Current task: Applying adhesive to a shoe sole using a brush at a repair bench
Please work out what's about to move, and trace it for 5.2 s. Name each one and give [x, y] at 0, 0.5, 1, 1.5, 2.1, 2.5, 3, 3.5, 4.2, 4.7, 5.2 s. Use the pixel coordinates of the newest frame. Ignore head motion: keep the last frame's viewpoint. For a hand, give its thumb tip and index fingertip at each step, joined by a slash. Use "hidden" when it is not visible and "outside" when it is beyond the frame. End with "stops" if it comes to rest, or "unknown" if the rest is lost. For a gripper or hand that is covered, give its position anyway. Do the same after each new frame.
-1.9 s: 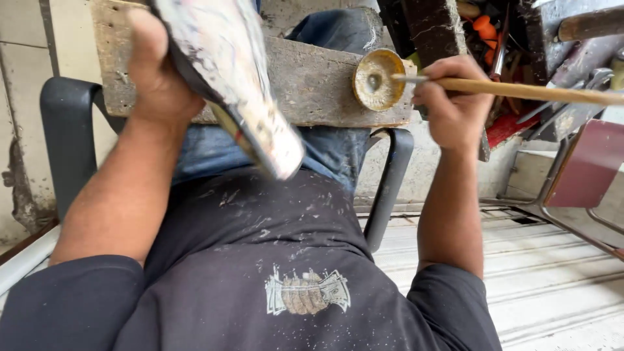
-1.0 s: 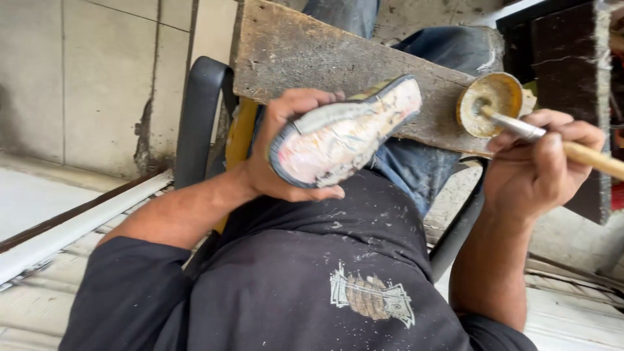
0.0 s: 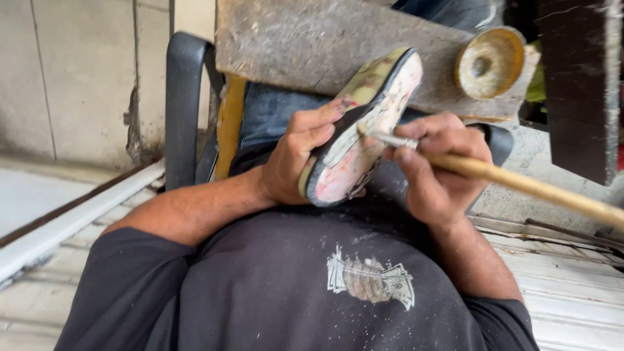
olive and black shoe with exposed sole: [363, 129] [366, 126] [362, 131] [363, 129] [361, 129] [366, 126] [362, 129] [359, 125] [353, 78] [372, 113] [375, 121]
long wooden-handled brush: [497, 175] [478, 220] [518, 162] [531, 119] [520, 109] [464, 188] [531, 94] [548, 82] outside outside [570, 46]
left hand: [358, 183]/[326, 135] [352, 180]/[334, 137] [338, 166]/[335, 131] [345, 153]/[334, 123] [345, 157]/[331, 127] [347, 190]/[332, 136] [356, 190]/[327, 130] [356, 189]/[324, 127] outside [349, 7]/[411, 55] [379, 7]/[436, 47]
right hand: [401, 153]/[423, 159] [378, 189]/[396, 194] [415, 132]/[440, 140] [419, 112]/[448, 109] [416, 121]/[448, 112] [366, 188]/[404, 173] [432, 95]/[456, 92] [450, 67]/[470, 68] [502, 138]/[584, 125] [546, 7]/[600, 18] [437, 66]/[486, 52]

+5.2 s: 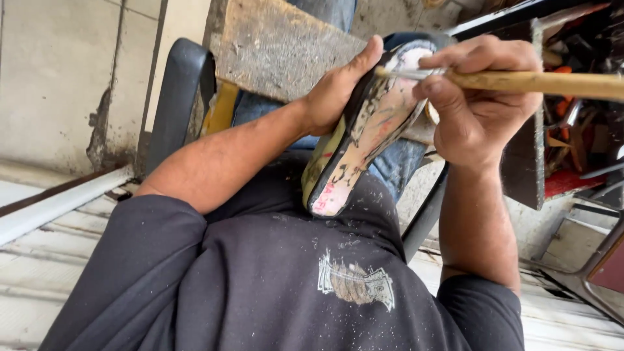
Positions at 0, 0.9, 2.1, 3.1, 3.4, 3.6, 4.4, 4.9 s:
olive and black shoe with exposed sole: [363, 132] [354, 126] [399, 33] outside outside outside hidden hidden
long wooden-handled brush: [517, 82] [487, 172] [598, 82] [605, 64] outside outside outside [599, 189]
left hand: [376, 37]/[415, 77] [365, 38]/[382, 86] [384, 83]/[395, 35] [455, 39]/outside [454, 48]/outside [365, 17]/outside [344, 43]/[349, 4] [395, 114]/[421, 72]
right hand: [421, 87]/[460, 80] [376, 138]/[393, 140] [416, 129]/[451, 75] [489, 95]/[481, 55] outside outside outside [605, 182]/[575, 169]

